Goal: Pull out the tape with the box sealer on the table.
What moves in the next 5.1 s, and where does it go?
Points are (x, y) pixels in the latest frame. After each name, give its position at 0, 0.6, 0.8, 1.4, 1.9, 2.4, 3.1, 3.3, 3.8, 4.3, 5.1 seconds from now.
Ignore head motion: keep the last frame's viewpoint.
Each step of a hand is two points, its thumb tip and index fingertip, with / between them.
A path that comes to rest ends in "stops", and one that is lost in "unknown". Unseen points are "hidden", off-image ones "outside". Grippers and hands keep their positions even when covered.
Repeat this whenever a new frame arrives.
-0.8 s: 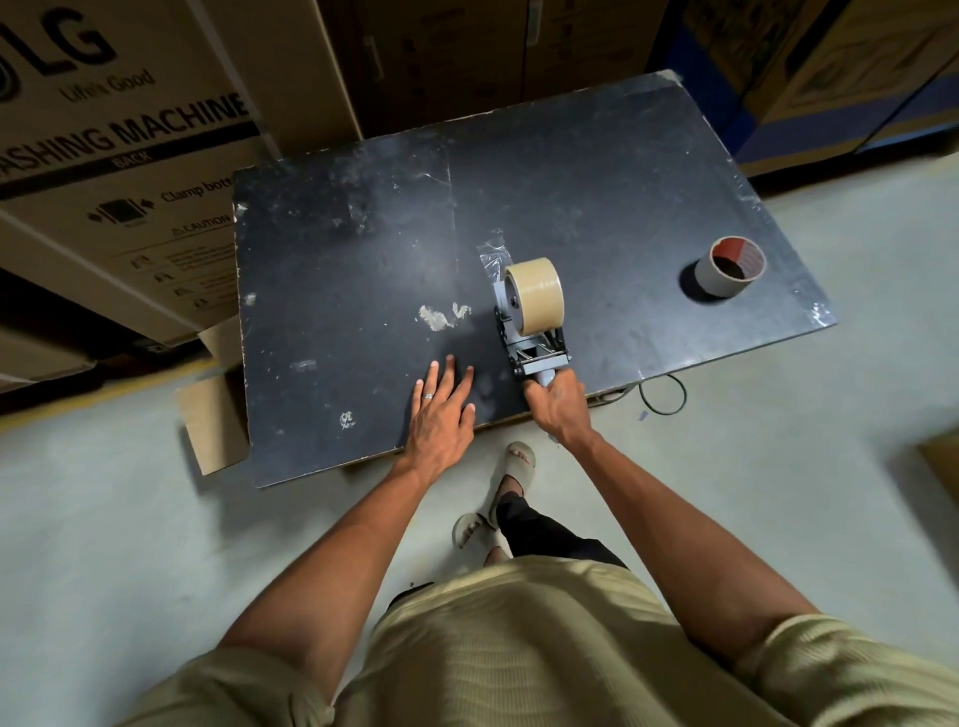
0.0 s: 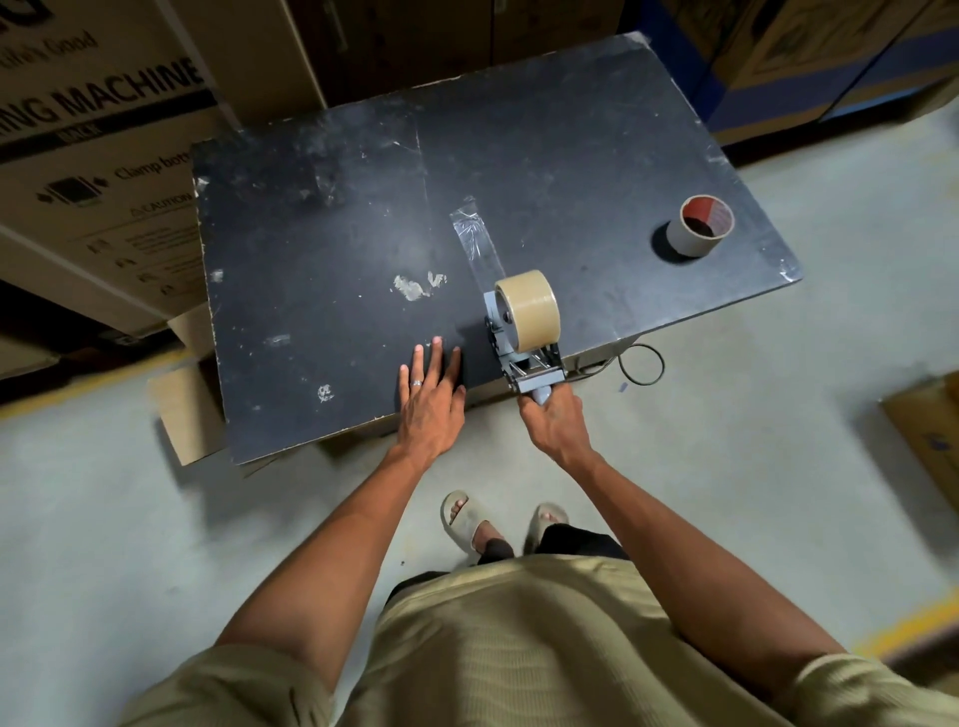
handheld tape dispenser with tan tape roll: (526, 339) (535, 359) (539, 365) (546, 396) (538, 395) (567, 427) (597, 369) (582, 348) (553, 316) (549, 309) (533, 318)
left hand: (457, 388)/(452, 348) (463, 423)/(465, 359) (461, 426)/(465, 359) (458, 430)/(464, 360) (460, 427)/(464, 360) (465, 423)/(464, 360) (476, 390)/(463, 342) (485, 334)/(480, 291) (497, 298)/(493, 273) (496, 293)/(475, 274) (459, 302)/(456, 293)
right hand: (529, 403)/(533, 409) (537, 425)/(541, 430) (540, 434)/(545, 440) (550, 463)/(557, 476) (540, 460)/(549, 469) (574, 493)/(580, 508) (576, 428)/(576, 435) (567, 395)/(564, 401) (549, 358)/(548, 363) (549, 355)/(547, 361) (537, 353)/(539, 362)

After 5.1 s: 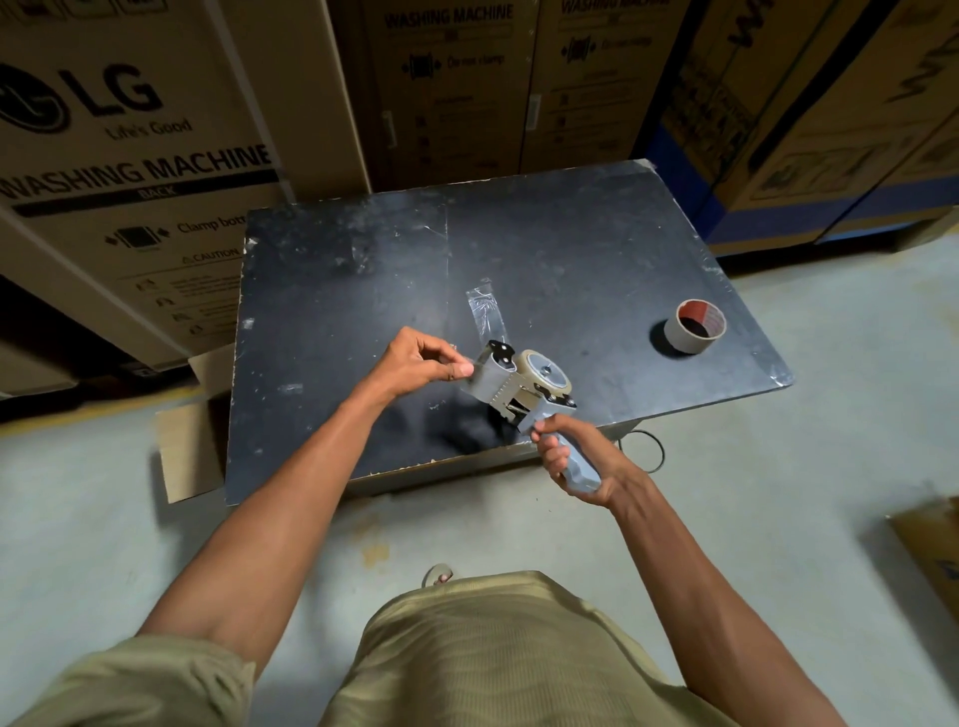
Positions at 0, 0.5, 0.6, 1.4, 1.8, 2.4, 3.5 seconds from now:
handheld tape dispenser with tan tape roll: (532, 396) (532, 393) (533, 396) (533, 377) (531, 329) (550, 224) (540, 210)
left hand: (465, 374)/(464, 365) (460, 371)/(463, 362) (460, 374)/(466, 367) (448, 343)/(454, 345) (454, 318)/(459, 319) (466, 255)/(471, 256) (470, 263)/(477, 264)
right hand: (533, 429)/(534, 438) (538, 427)/(539, 436) (540, 434)/(543, 440) (551, 421)/(553, 427) (541, 364)/(545, 371) (548, 263)/(553, 259) (531, 250)/(532, 252)

